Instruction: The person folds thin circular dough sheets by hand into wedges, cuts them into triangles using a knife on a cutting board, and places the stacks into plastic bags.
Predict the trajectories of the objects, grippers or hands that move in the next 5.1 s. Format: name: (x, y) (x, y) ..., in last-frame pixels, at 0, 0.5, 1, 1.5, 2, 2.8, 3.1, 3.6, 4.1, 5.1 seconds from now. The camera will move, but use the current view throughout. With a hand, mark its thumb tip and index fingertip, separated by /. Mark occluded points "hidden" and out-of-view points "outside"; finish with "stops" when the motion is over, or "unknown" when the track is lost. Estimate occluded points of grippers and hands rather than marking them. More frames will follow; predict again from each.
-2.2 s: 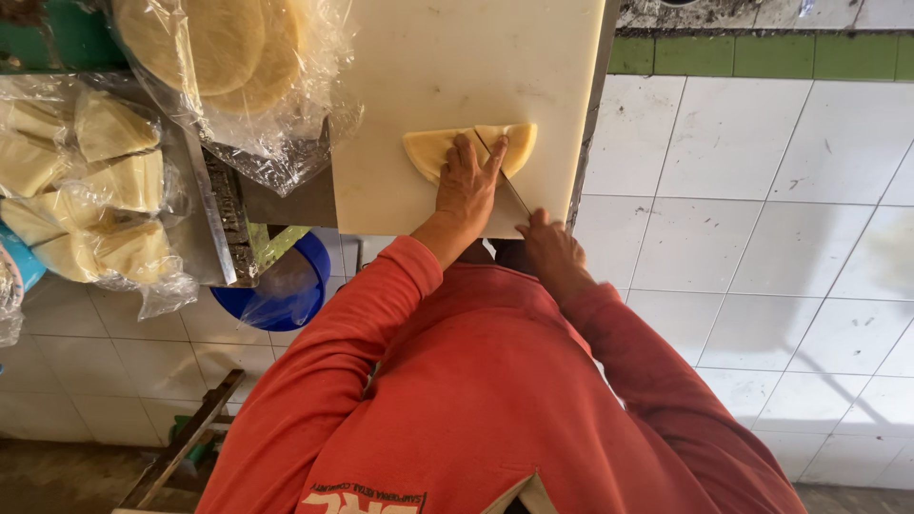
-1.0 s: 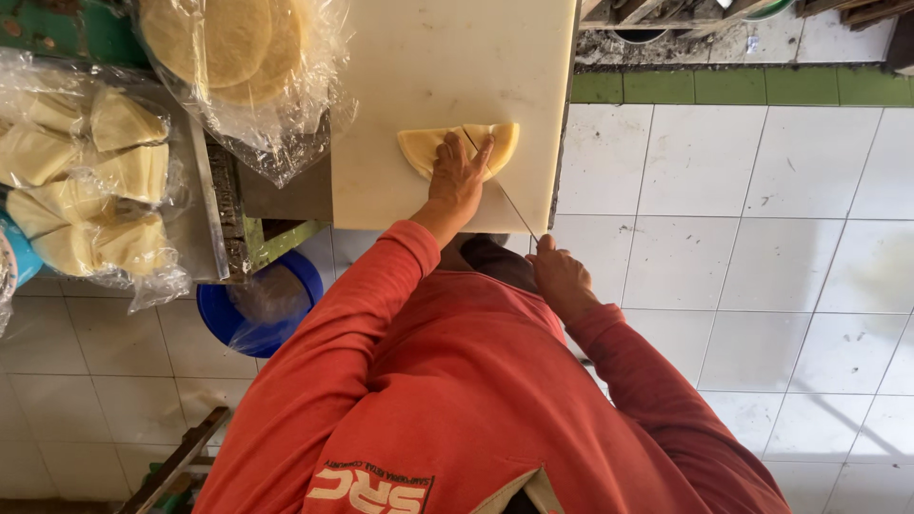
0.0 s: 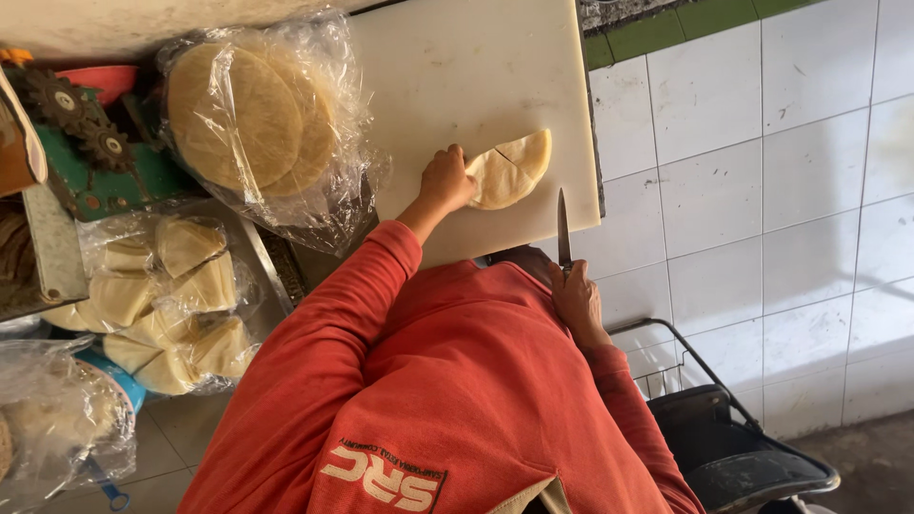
knife with dark handle: (563, 238) (534, 227) (476, 206) (476, 205) (478, 203) (473, 197) (468, 189) (479, 213) (476, 203) (463, 174)
stack of folded dough sheets: (503, 173) (470, 189) (474, 181) (478, 182) (478, 179) (481, 171) stops
left hand: (470, 178)/(459, 158) (451, 201)/(434, 191) (459, 203)/(457, 179) (453, 199)/(449, 172) (434, 195)/(442, 162) (465, 225)/(485, 185) (465, 226)/(484, 185) (459, 232)/(485, 185) (458, 233)/(481, 183) (457, 224)/(480, 184)
right hand: (552, 265)/(572, 273) (535, 263)/(546, 258) (479, 240)/(492, 230) (476, 234)/(491, 230) (477, 230)/(494, 230) (483, 240)/(492, 236) (483, 235)/(493, 228) (481, 242)/(497, 243) (476, 235)/(496, 235) (479, 221)/(488, 208)

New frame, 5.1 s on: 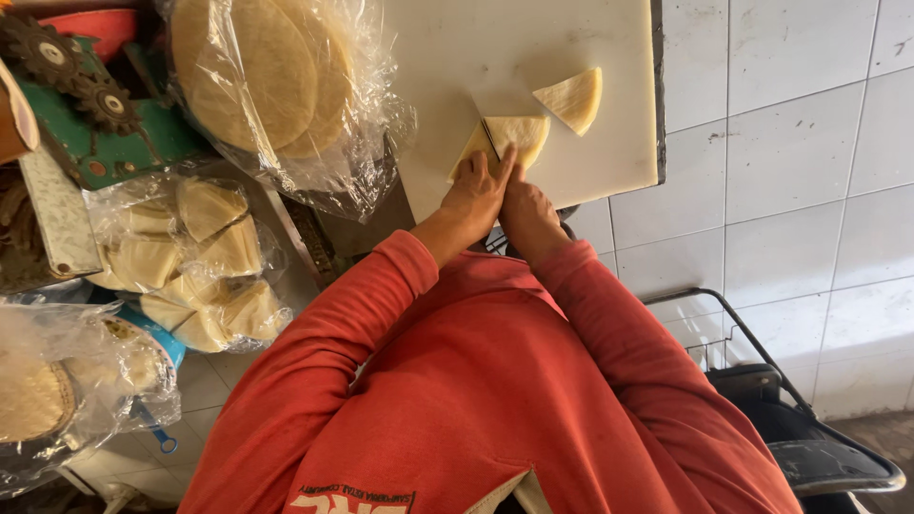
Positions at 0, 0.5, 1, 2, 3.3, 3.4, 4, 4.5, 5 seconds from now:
knife with dark handle: (493, 144) (524, 211) (556, 74) (527, 13) stops
triangular dough wedge: (573, 100) (573, 100) (573, 100) (573, 100) (580, 108) (580, 108) (581, 112) (538, 137) hidden
triangular dough wedge: (473, 148) (480, 154) (482, 170) (500, 184) hidden hidden hidden hidden hidden
left hand: (484, 198)/(510, 154) (487, 195)/(484, 146) (481, 186)/(457, 176) (496, 200)/(489, 187) (492, 141)/(468, 127) (485, 152)/(464, 136) (284, 451)/(227, 435) outside outside
right hand: (507, 196)/(518, 182) (533, 258)/(557, 255) (572, 128)/(589, 99) (514, 191)/(515, 181) (584, 106)/(621, 98) (583, 102)/(621, 91) (589, 98)/(613, 90) (549, 128)/(565, 113) (538, 136)/(549, 95)

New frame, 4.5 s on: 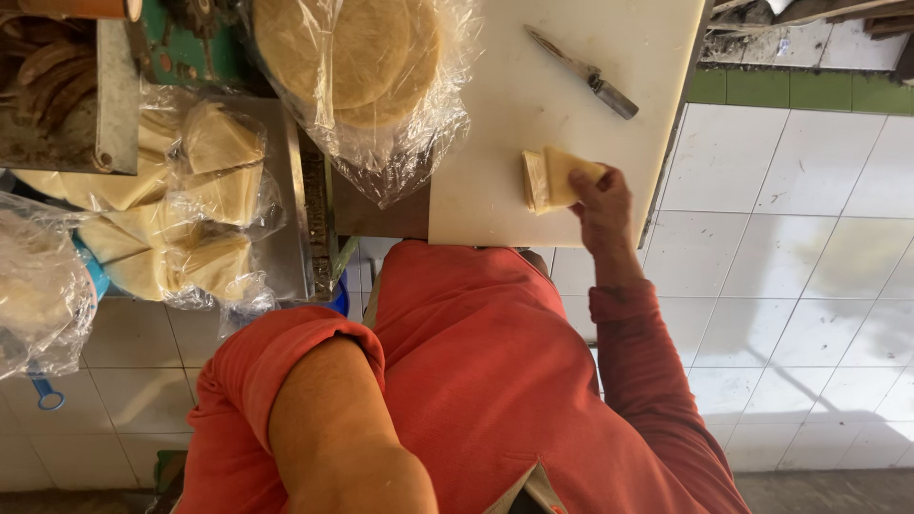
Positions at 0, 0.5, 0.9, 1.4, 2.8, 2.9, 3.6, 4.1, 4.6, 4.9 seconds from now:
stack of folded dough sheets: (540, 183) (536, 179) (508, 191) (505, 201) (503, 219) (503, 217) (515, 200) stops
clear plastic bag with dough wedges: (226, 276) (226, 276) (226, 276) (206, 300) (347, 288) (354, 288) (361, 288) (361, 279) stops
left hand: outside/(426, 507) outside outside (248, 327)/(235, 333) (316, 303)/(321, 263) (322, 304)/(329, 265) (332, 301)/(337, 266) (328, 291)/(334, 259) stops
right hand: (578, 171)/(587, 164) (555, 176)/(578, 145) (528, 184)/(523, 147) (519, 196)/(521, 153) (522, 200)/(521, 171) (522, 201)/(525, 168) (523, 194)/(544, 165) (519, 190)/(528, 167) (528, 180)/(538, 159) (525, 180)/(544, 157)

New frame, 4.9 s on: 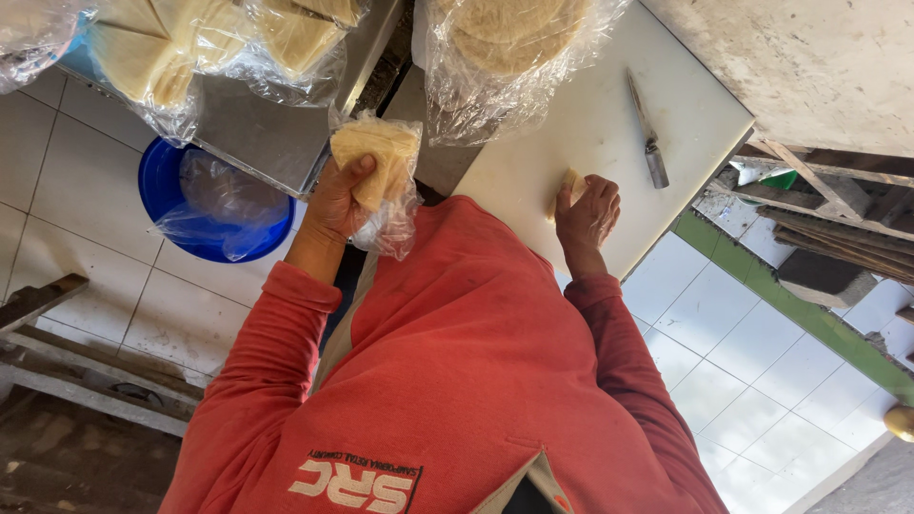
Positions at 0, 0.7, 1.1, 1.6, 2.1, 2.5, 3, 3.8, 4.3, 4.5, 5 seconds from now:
stack of folded dough sheets: (568, 191) (549, 223) (549, 223) (549, 223) (549, 223) (567, 223) (569, 251) (575, 274) (629, 337) (625, 373) (545, 393)
clear plastic bag with dough wedges: (377, 173) (443, 190) (434, 179) (441, 166) (425, 170) stops
left hand: (369, 155)/(381, 129) (429, 162)/(485, 131) (393, 150)/(408, 120) (425, 153)/(410, 96) (496, 248)/(485, 231) (508, 272)/(500, 257) (525, 307)/(517, 289) (566, 290)/(541, 260) (561, 260)/(578, 234) (546, 260)/(566, 231) (549, 289)/(523, 261)
right hand: (563, 187)/(590, 178) (485, 214)/(480, 199) (569, 212)/(577, 199) (518, 237)/(521, 233) (563, 217)/(584, 194) (566, 230)/(578, 196) (567, 240)/(590, 203) (568, 252)/(587, 216) (573, 290)/(610, 236) (709, 309)/(648, 244) (553, 309)/(534, 262)

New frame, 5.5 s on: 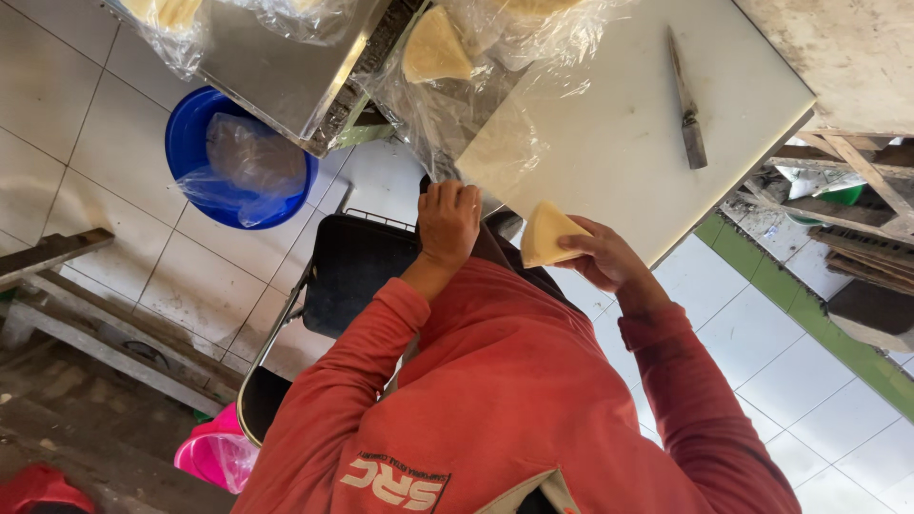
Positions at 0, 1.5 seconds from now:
stack of folded dough sheets: (551, 236) (433, 129)
clear plastic bag with dough wedges: (446, 97) (435, 125)
left hand: (481, 192)/(474, 191) (497, 242)/(491, 216)
right hand: (564, 239)/(548, 222) (446, 136)/(468, 124)

